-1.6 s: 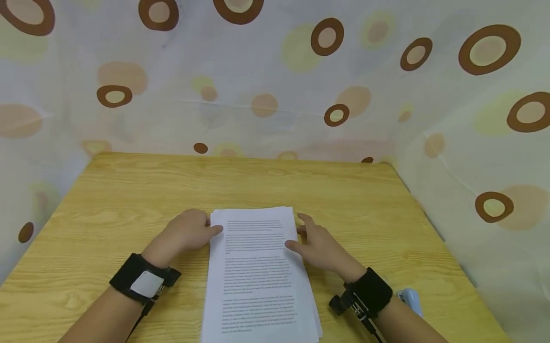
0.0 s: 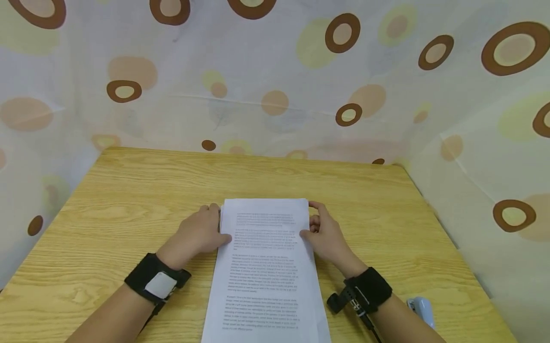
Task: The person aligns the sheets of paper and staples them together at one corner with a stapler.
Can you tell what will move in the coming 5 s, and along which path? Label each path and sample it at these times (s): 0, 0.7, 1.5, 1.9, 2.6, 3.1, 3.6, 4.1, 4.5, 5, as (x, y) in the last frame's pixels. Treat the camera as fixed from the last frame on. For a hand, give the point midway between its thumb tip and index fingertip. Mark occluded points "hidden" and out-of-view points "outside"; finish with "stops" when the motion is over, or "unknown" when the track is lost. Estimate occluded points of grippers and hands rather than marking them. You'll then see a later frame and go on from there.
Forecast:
stack of printed white paper sheets: (266, 271) (265, 258) (279, 186) (275, 191) (278, 197) (276, 196) (276, 197) (274, 194) (270, 207) (264, 215)
left hand: (232, 223) (232, 210) (229, 163) (235, 170) (231, 177) (234, 178) (237, 179) (232, 172) (228, 178) (232, 183)
right hand: (310, 214) (310, 212) (334, 178) (322, 188) (330, 190) (329, 189) (326, 190) (327, 188) (324, 188) (314, 192)

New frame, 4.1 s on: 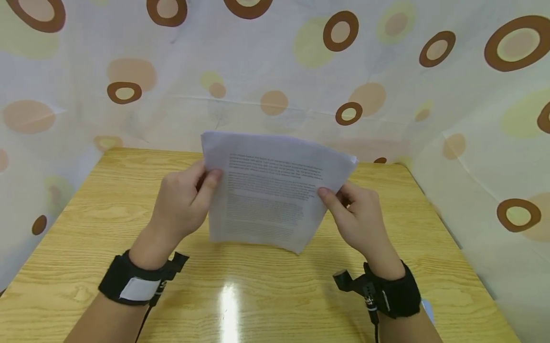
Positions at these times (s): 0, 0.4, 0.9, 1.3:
stack of printed white paper sheets: (270, 194) (266, 207) (261, 215) (254, 233)
left hand: (228, 172) (225, 178) (229, 183) (217, 181)
right hand: (324, 188) (321, 188) (311, 192) (300, 199)

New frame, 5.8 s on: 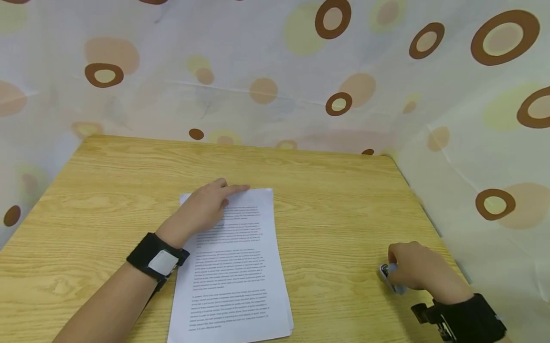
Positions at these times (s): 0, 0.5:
small light blue stapler: (392, 277) (367, 244)
right hand: (390, 268) (367, 246)

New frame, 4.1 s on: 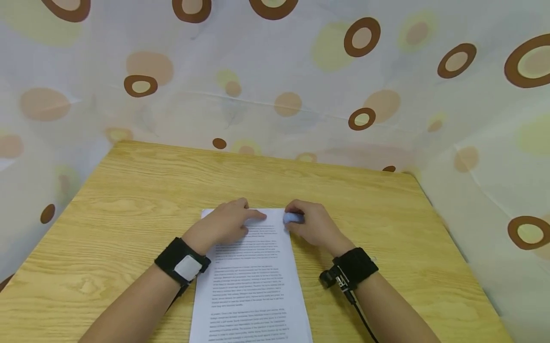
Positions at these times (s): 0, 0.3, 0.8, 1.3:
left hand: (263, 220) (263, 219) (263, 240) (263, 240)
right hand: (291, 216) (294, 198) (286, 192) (285, 193)

